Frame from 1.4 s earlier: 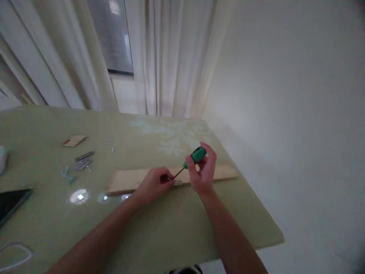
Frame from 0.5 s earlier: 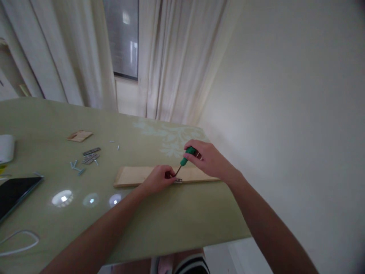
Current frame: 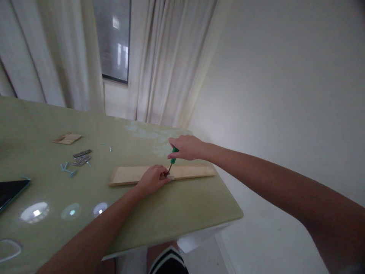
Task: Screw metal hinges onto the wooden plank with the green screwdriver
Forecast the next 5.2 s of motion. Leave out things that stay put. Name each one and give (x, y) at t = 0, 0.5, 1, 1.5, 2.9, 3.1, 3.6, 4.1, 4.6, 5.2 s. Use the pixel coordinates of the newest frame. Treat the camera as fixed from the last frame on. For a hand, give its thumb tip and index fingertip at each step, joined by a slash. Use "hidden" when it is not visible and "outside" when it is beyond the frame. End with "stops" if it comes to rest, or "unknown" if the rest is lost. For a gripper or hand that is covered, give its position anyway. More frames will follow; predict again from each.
right hand: (168, 158)/(172, 148) (166, 156)/(177, 151) (165, 156)/(175, 152) (170, 163)/(171, 152) (170, 156)/(179, 151) (178, 166)/(175, 154) (173, 166)/(173, 155) (174, 165)/(176, 157) (169, 158)/(177, 152) (167, 161)/(171, 154)

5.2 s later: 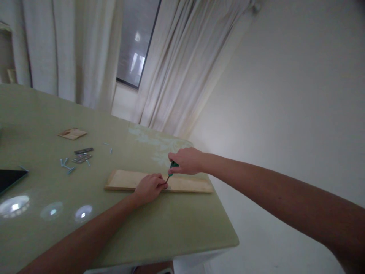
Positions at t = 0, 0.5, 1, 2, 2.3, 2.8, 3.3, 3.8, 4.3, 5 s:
right hand: (168, 171)/(172, 163) (173, 173)/(175, 160) (177, 177)/(174, 167) (172, 173)/(175, 166) (174, 178)/(174, 168) (178, 173)/(176, 166) (173, 173)/(174, 165) (169, 170)/(172, 162) (177, 176)/(179, 167) (174, 177)/(176, 169)

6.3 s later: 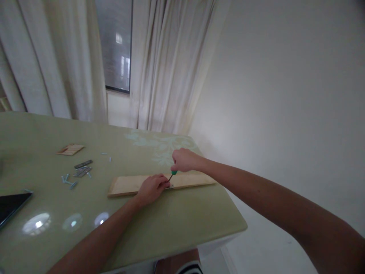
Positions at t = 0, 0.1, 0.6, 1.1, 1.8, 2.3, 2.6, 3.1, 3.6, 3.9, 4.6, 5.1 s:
green-handled screwdriver: (173, 173) (173, 170) (169, 167) (173, 168) (173, 168) (175, 165) (176, 165) (174, 163) (175, 164) (176, 165) stops
left hand: (169, 183)/(167, 188) (168, 183)/(167, 188) (169, 183)/(166, 189) (168, 183)/(167, 188) (168, 183)/(167, 186) (170, 180)/(167, 186) (172, 179)/(167, 187) (172, 178)/(171, 184) (172, 179)/(172, 183) (171, 181)/(172, 183) (173, 182)/(172, 185) (162, 191)/(163, 177)
right hand: (171, 170)/(176, 166) (171, 173)/(171, 167) (164, 170)/(162, 163) (167, 155)/(166, 155) (174, 155)/(173, 150) (172, 160)/(175, 153) (175, 162)/(173, 153) (171, 164)/(172, 151) (173, 165)/(177, 154) (177, 166)/(179, 157) (176, 163)/(178, 155) (176, 164)/(173, 155)

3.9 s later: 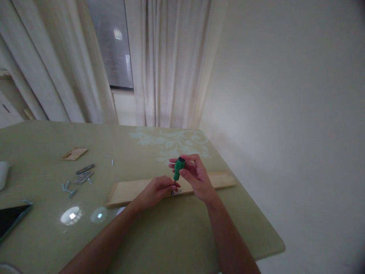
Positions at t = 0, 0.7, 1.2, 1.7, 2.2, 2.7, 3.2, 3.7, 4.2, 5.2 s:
green-handled screwdriver: (179, 170) (182, 171) (179, 173) (190, 261) outside outside outside outside outside outside
long wooden plank: (174, 187) (174, 187) (175, 186) (172, 242) (170, 269) (169, 268) (172, 260) (166, 268) (168, 265) (173, 266)
small metal hinge: (176, 192) (176, 192) (176, 192) (178, 249) outside outside outside outside stops
left hand: (177, 187)/(179, 189) (178, 188)/(179, 191) (168, 197)/(169, 180) (167, 263)/(170, 227) outside/(168, 257) outside/(176, 256) outside/(178, 253) outside/(174, 259) outside/(176, 252) outside/(176, 256)
right hand: (181, 172)/(182, 160) (179, 167)/(182, 156) (179, 169)/(175, 157) (194, 266)/(184, 253) outside outside outside outside outside outside/(191, 260)

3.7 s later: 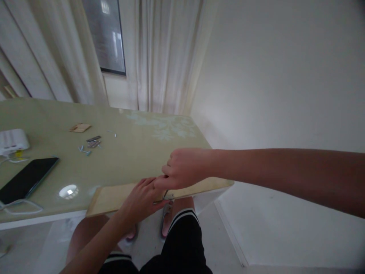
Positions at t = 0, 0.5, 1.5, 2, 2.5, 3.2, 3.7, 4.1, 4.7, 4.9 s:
green-handled screwdriver: (166, 192) (167, 184) (171, 187) (173, 184) (173, 180) (166, 189) (168, 181) (168, 183) (170, 179) (171, 188)
right hand: (170, 182)/(163, 183) (170, 186)/(167, 190) (174, 186)/(178, 174) (171, 191)/(182, 176) (168, 185)/(177, 166) (163, 203)/(163, 196) (163, 185)/(163, 174) (164, 189)/(163, 177) (163, 174)/(173, 165) (166, 194)/(162, 182)

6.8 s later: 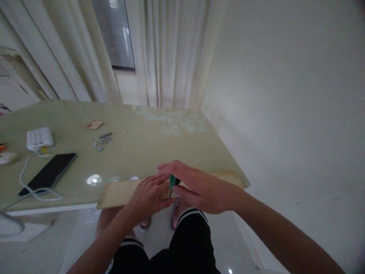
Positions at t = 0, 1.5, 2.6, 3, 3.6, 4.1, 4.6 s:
left hand: (171, 199)/(168, 192) (171, 199)/(169, 195) (170, 200)/(173, 187) (171, 199)/(173, 187) (170, 199)/(171, 189) (170, 198)/(171, 188) (168, 200)/(170, 194)
right hand: (172, 189)/(155, 179) (167, 192)/(154, 176) (169, 183)/(173, 168) (170, 189)/(165, 174) (165, 181)/(165, 168) (166, 185)/(163, 170) (166, 192)/(158, 177)

